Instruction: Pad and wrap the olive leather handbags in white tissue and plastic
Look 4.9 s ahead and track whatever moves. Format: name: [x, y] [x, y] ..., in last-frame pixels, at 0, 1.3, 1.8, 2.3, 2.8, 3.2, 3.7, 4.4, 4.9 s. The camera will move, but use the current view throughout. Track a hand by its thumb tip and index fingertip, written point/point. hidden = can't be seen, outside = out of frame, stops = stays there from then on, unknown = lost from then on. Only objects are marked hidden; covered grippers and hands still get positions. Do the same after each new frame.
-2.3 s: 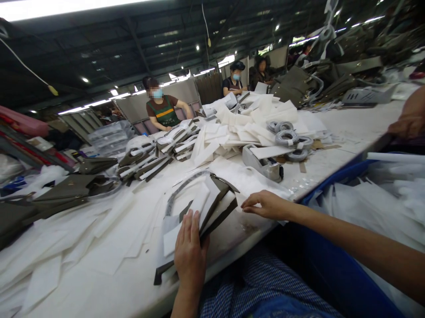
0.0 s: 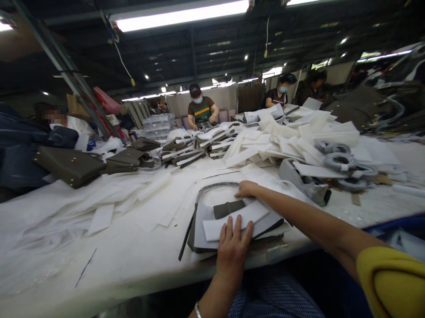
olive handbag with white foam padding: [232, 221] [225, 212] [228, 212] [229, 213] [227, 212] [228, 212] [228, 212] [229, 211] [229, 209]
translucent white wrapping strip: [248, 200] [257, 200] [259, 201] [259, 211] [256, 206] [265, 231] [274, 246] [276, 248] [277, 243]
left hand: [242, 237]/[251, 223] [231, 227]/[242, 212] [253, 228]/[255, 209] [253, 224]/[255, 210] [253, 226]/[256, 211] [252, 226]/[256, 211] [252, 226]/[257, 213] [259, 230]/[258, 213] [258, 224]/[259, 214]
right hand: [232, 191]/[238, 193] [264, 221]/[255, 218] [269, 225]/[258, 220] [240, 201]/[235, 197] [260, 210]/[252, 207] [291, 253]/[275, 243] [291, 257]/[273, 255] [273, 227]/[260, 220] [275, 228]/[264, 220]

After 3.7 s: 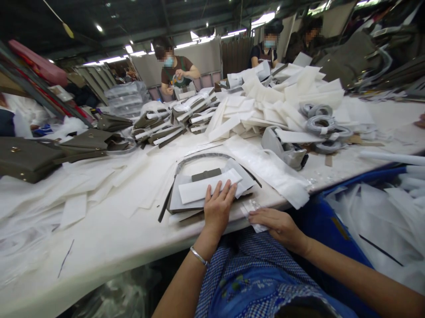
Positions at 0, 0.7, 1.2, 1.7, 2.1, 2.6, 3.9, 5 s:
translucent white wrapping strip: [251, 213] [253, 215] [253, 211] [253, 212] [253, 216] [252, 216] [236, 183] [235, 181]
right hand: [266, 220]/[250, 221] [251, 196]/[238, 192] [252, 198]/[241, 192] [303, 317]/[285, 297] [269, 220]/[252, 212] [259, 218]/[245, 216] [228, 175]/[229, 176] [275, 152]/[272, 152]

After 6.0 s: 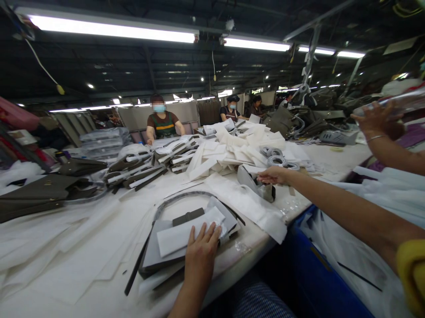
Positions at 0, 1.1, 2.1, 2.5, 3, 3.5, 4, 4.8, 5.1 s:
right hand: [256, 173]/[257, 177] [285, 198]/[285, 199] [219, 217]/[222, 213] [214, 217]/[214, 212] [211, 219]/[210, 213] [212, 216]/[209, 214] [208, 211]/[204, 209] [199, 208]/[199, 207] unknown

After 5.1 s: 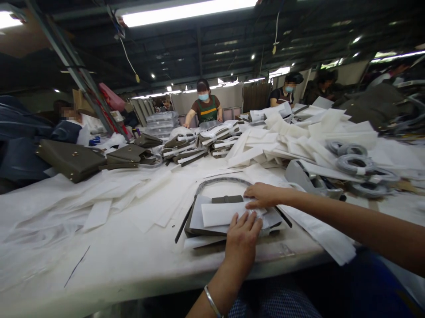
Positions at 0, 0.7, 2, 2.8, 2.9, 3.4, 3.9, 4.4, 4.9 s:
olive handbag with white foam padding: [231, 214] [231, 216] [229, 208] [222, 200] [222, 201] [222, 199] [228, 194] [250, 220] [249, 225]
translucent white wrapping strip: [256, 209] [256, 211] [253, 200] [245, 186] [244, 187] [241, 183] [248, 179] [276, 205] hidden
translucent white wrapping strip: hidden hidden [308, 214] [304, 211] [304, 212] [292, 236] [242, 241] [254, 255] [223, 206]
left hand: [257, 230]/[262, 222] [257, 232]/[261, 222] [216, 231]/[223, 218] [210, 229]/[212, 214] [210, 229]/[212, 213] [208, 227]/[207, 212] [215, 219]/[217, 205] [237, 247]/[246, 239] [244, 257]/[253, 247]

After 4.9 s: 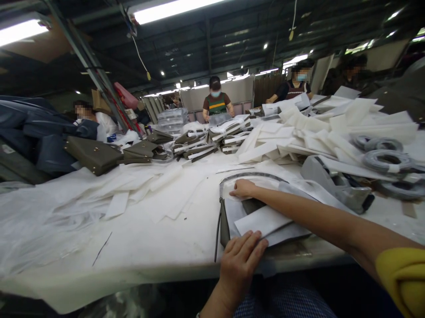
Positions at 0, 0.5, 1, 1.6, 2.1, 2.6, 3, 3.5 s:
translucent white wrapping strip: [234, 201] [233, 196] [231, 198] [233, 200] [247, 224] [259, 248] stops
left hand: [258, 252]/[267, 243] [258, 251]/[266, 241] [259, 250]/[266, 241] [258, 250]/[266, 239] [257, 250]/[263, 239] [253, 250]/[254, 236] [255, 249]/[258, 235] [254, 250]/[259, 237]
right hand: [230, 194]/[236, 191] [233, 190]/[238, 188] [227, 185]/[230, 188] [225, 185]/[226, 188] [253, 228]/[241, 227] [271, 273]/[259, 264] [244, 207]/[243, 202] [249, 223]/[243, 219]

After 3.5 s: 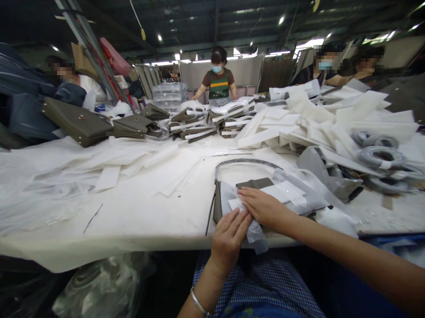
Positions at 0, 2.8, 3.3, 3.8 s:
translucent white wrapping strip: [251, 228] hidden hidden [238, 201]

